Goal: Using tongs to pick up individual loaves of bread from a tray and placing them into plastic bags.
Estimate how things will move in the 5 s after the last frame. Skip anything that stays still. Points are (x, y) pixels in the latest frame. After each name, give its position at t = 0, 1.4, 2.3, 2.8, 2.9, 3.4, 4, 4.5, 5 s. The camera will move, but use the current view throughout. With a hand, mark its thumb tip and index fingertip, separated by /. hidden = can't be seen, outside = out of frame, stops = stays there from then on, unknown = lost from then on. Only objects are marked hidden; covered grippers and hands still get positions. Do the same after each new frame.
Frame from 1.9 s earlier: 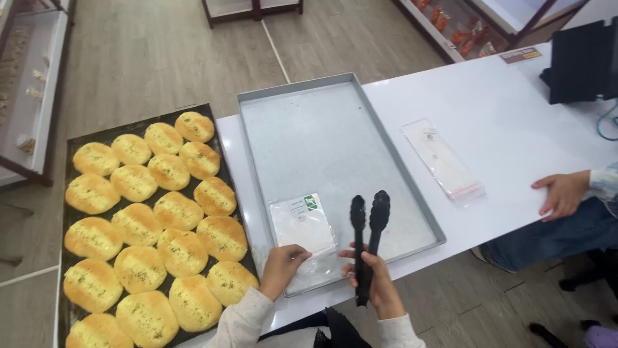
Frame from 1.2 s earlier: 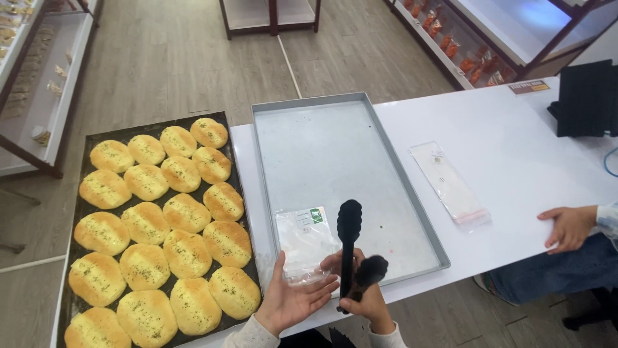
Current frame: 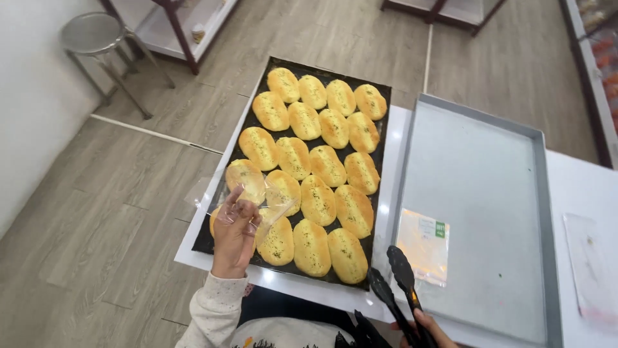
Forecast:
black tongs: hidden (399, 309) (392, 305) (388, 320) (384, 323) (380, 328) (388, 313) (380, 302) (363, 306)
clear plastic bag: (241, 205) (187, 184) (237, 189) (258, 182) (261, 184) (254, 187) (253, 190) (258, 177) (257, 183)
left hand: (253, 207)/(241, 187) (202, 190)/(202, 172) (249, 191)/(249, 175) (266, 188)/(269, 170) (269, 189)/(273, 171) (263, 193)/(267, 174) (260, 193)/(266, 174) (264, 184)/(265, 167) (268, 189)/(265, 171)

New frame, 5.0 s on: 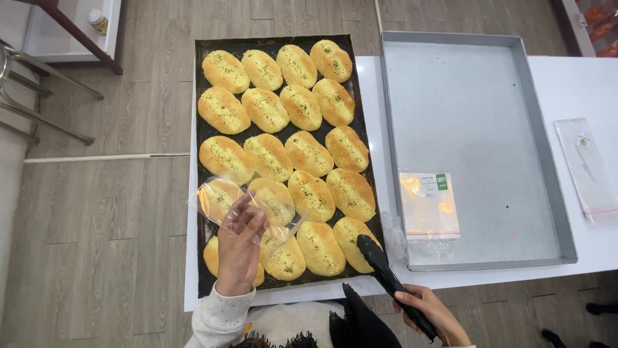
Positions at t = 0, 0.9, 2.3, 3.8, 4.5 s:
black tongs: (391, 283) (395, 274) (384, 267) stops
clear plastic bag: (246, 211) (259, 238) (244, 241) (235, 248) (234, 245)
left hand: (262, 215)/(251, 192) (274, 242)/(258, 221) (261, 243)/(245, 220) (252, 247)/(237, 223) (252, 246)/(238, 221)
right hand: (395, 289)/(399, 304) (396, 279)/(399, 288) (391, 290)/(396, 271) stops

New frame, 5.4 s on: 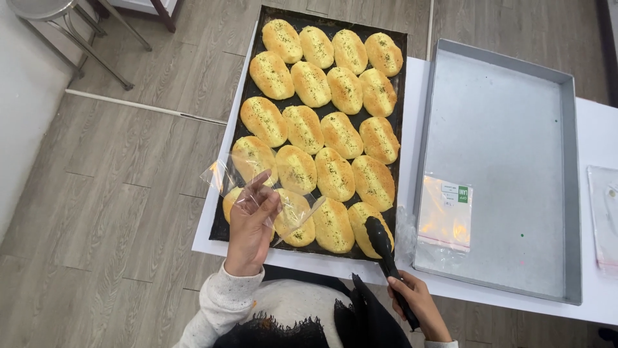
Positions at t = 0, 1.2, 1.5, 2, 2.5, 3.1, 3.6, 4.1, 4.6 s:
black tongs: (391, 269) (377, 272) (371, 272) (371, 271) (364, 265) (357, 263) (350, 262) stops
clear plastic bag: (261, 191) (249, 184) (245, 182) (244, 181) (236, 183) (236, 184) (242, 182) (244, 179) (247, 181)
left hand: (276, 197)/(266, 174) (266, 192)/(259, 167) (261, 191)/(254, 166) (259, 191)/(252, 167) (253, 193)/(243, 168) (255, 194)/(246, 169) (259, 192)/(250, 168) (261, 190)/(253, 166) (265, 190)/(257, 166)
right hand: (387, 276)/(390, 287) (374, 279)/(373, 291) (369, 278)/(369, 291) (369, 277)/(371, 290) (361, 273)/(362, 285) (352, 277)/(358, 263) (348, 285)/(358, 265) (349, 289)/(359, 267) (350, 285)/(358, 270)

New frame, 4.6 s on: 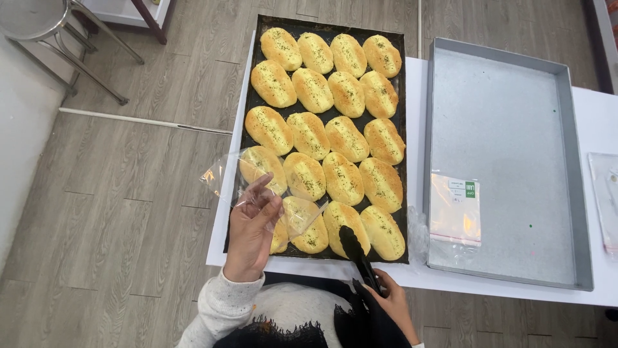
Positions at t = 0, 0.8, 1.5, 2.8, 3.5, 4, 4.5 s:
black tongs: (362, 263) (408, 285) (407, 291) (449, 162) (440, 169) stops
clear plastic bag: (261, 191) (266, 194) (267, 192) (318, 239) (319, 220) (317, 216) (326, 217)
left hand: (280, 200)/(269, 176) (285, 204)/(275, 178) (285, 202)/(276, 175) (333, 238)/(313, 217) (332, 219)/(312, 196) (332, 219)/(314, 197) (341, 220)/(323, 198)
right hand: (365, 286)/(371, 271) (416, 282)/(406, 312) (421, 292)/(396, 309) (437, 150)/(468, 180) (439, 162)/(450, 190) (439, 167)/(435, 195) (442, 168)/(440, 195)

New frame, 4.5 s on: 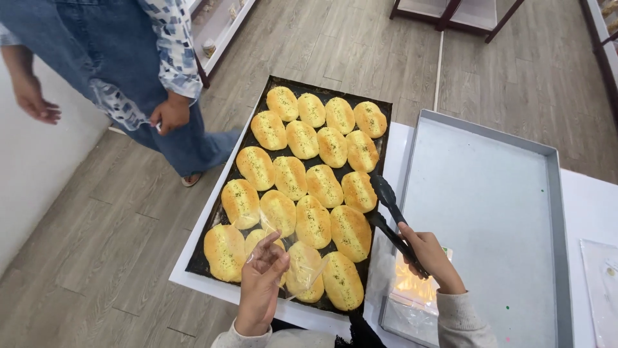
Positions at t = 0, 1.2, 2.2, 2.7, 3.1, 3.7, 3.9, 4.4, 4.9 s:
black tongs: (398, 225) (403, 208) (388, 216) (387, 217) (388, 215) (390, 211) (390, 209) (393, 206) (396, 203)
clear plastic bag: (276, 251) (292, 259) (296, 252) (299, 251) (291, 251) (285, 255) (282, 254) stops
left hand: (287, 256)/(279, 234) (306, 263)/(294, 242) (307, 256)/(295, 237) (309, 255)/(296, 236) (302, 258)/(289, 238) (297, 259)/(284, 238) (295, 259)/(282, 239) stops
right hand: (399, 224)/(398, 251) (403, 201)/(404, 228) (398, 228)/(401, 227) (397, 228)/(399, 227) (399, 227)/(402, 221) (403, 224)/(406, 216) (404, 223)/(406, 215) (408, 220)/(409, 213) (411, 216)/(411, 210)

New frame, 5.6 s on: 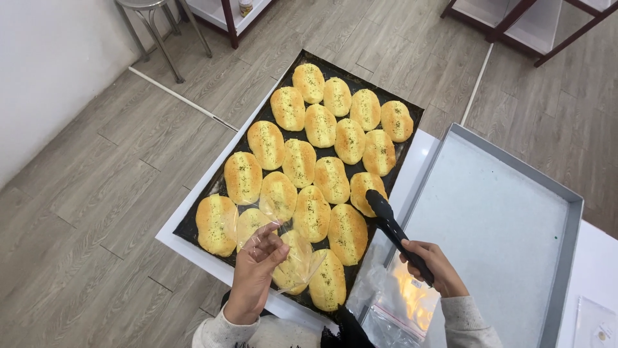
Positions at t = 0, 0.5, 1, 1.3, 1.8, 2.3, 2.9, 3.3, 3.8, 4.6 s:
black tongs: (396, 233) (377, 224) (392, 223) (404, 225) (399, 231) (396, 236) (431, 254) (412, 199) (400, 202) (398, 197)
right hand: (402, 240)/(403, 254) (378, 235)/(383, 248) (396, 234)/(399, 244) (408, 234)/(413, 243) (403, 244)/(402, 245) (402, 240)/(399, 258) (439, 254)/(447, 282) (419, 206)/(433, 227) (411, 221)/(424, 214) (409, 215)/(422, 190)

